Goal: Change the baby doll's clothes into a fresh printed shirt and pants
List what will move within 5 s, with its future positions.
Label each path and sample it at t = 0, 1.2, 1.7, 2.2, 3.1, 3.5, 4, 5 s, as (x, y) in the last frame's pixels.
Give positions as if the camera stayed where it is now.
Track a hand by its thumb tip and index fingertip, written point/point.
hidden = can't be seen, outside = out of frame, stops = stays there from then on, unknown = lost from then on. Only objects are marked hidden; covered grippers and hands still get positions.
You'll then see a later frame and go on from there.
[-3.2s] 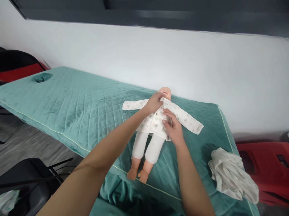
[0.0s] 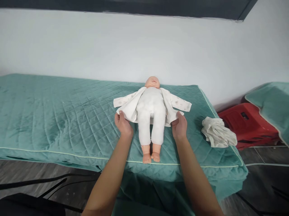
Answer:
left hand: (120, 110)/(123, 115) (128, 109)/(130, 109) (134, 109)/(136, 109) (140, 100)/(146, 102) (128, 92)/(137, 93) (114, 93)/(119, 90) (111, 95)/(114, 92) (124, 97)/(123, 94)

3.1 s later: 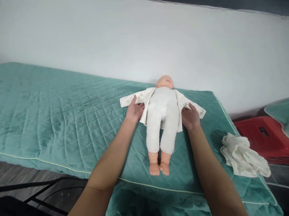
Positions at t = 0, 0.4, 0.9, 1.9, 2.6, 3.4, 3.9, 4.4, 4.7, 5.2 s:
white printed baby shirt: (163, 104) (164, 105) (162, 105) (164, 105) (165, 104) (170, 110) (175, 113) (178, 116) (177, 118) (180, 122)
left hand: (137, 95)/(147, 97) (121, 94)/(126, 92) (117, 96)/(120, 93) (133, 102)/(131, 97) (140, 122)/(145, 114) (142, 124)/(145, 118) (146, 124)/(146, 120) (143, 122)/(145, 120) (137, 122)/(137, 117) (133, 122)/(133, 118)
right hand: (188, 103)/(183, 104) (200, 104)/(194, 103) (205, 104)/(200, 104) (181, 114)/(187, 104) unknown

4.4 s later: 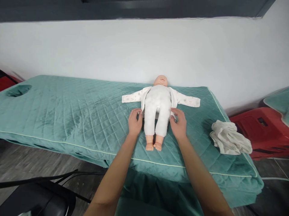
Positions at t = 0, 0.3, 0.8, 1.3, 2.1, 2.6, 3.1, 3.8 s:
white printed baby shirt: (159, 99) (159, 100) (158, 101) (151, 132) stops
white printed baby pants: (229, 138) (229, 138) (229, 138) (235, 136) (152, 131) (121, 141) (102, 152) (120, 158)
left hand: (141, 112)/(143, 111) (137, 113)/(137, 110) (134, 114)/(133, 111) (134, 122)/(135, 118) (145, 141)/(159, 134) (106, 153)/(117, 113) (90, 134)/(100, 102) (105, 125)/(111, 105)
right hand: (173, 117)/(170, 111) (174, 117)/(172, 111) (182, 119)/(182, 113) (208, 134)/(212, 125) (159, 132)/(158, 122) (138, 165)/(124, 159) unknown

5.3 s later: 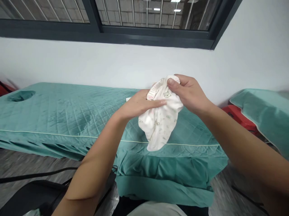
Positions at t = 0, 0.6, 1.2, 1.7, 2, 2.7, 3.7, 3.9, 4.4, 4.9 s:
white printed baby pants: (161, 113) (158, 128) (159, 128) (158, 127) (159, 125) (157, 137) (159, 123) (158, 120) (157, 117) (157, 116)
left hand: (167, 101)/(165, 99) (164, 121)/(166, 115) (160, 123)/(163, 117) (158, 120)/(160, 115) (159, 116)/(160, 113) (161, 127)/(161, 129) (164, 109)/(163, 110) (164, 105)/(161, 108) (158, 101)/(155, 104) (151, 103)/(152, 104)
right hand: (169, 79)/(165, 90) (164, 95)/(159, 103) (165, 99)/(158, 102) (161, 111)/(157, 110) (167, 111)/(162, 111) (163, 132)/(163, 130) (168, 114)/(167, 113) (168, 111)/(167, 110) (165, 106)/(166, 107) (163, 108)/(166, 107)

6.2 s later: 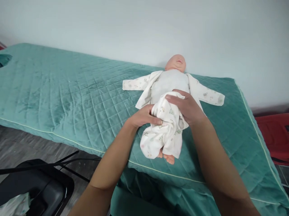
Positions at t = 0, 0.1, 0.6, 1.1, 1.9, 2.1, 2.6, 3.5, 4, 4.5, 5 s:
white printed baby pants: (163, 127) (162, 127) (160, 127) (160, 128) (164, 124) (162, 126) (164, 131) (166, 151) (164, 150) (165, 150) (161, 141)
left hand: (163, 123)/(165, 116) (161, 113)/(163, 108) (153, 102)/(160, 103) (155, 97)/(157, 100) (163, 115)/(164, 109) (158, 105)/(162, 103) (160, 115)/(162, 108) (159, 171)/(158, 158) (151, 159)/(150, 157) (151, 152)/(150, 151) (148, 118)/(153, 118)
right hand: (166, 97)/(168, 101) (163, 99)/(167, 103) (160, 109)/(157, 104) (156, 122)/(152, 112) (163, 104)/(162, 99) (159, 112)/(155, 102) (159, 117)/(157, 112) (163, 133)/(164, 131) (159, 139)/(163, 132) (159, 140)/(162, 133) (159, 135)/(166, 132)

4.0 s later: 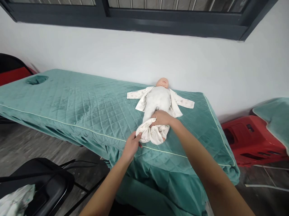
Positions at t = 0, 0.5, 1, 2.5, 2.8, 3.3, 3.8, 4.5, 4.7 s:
white printed baby pants: (153, 131) (153, 130) (151, 126) (156, 120) (156, 120) (155, 118) (153, 115) stops
left hand: (143, 131)/(143, 135) (143, 128)/(144, 131) (143, 112)/(146, 113) (142, 111)/(147, 107) (142, 111)/(147, 107) (152, 98)/(154, 98) (154, 97)/(152, 101) (148, 95)/(147, 99) (148, 95)/(146, 99)
right hand: (150, 126)/(153, 123) (149, 124)/(152, 122) (149, 121)/(154, 121) (165, 106)/(165, 107) (164, 111)/(165, 113) (163, 104)/(165, 106) (163, 104)/(165, 106) (168, 101)/(172, 101) (169, 100)/(172, 100)

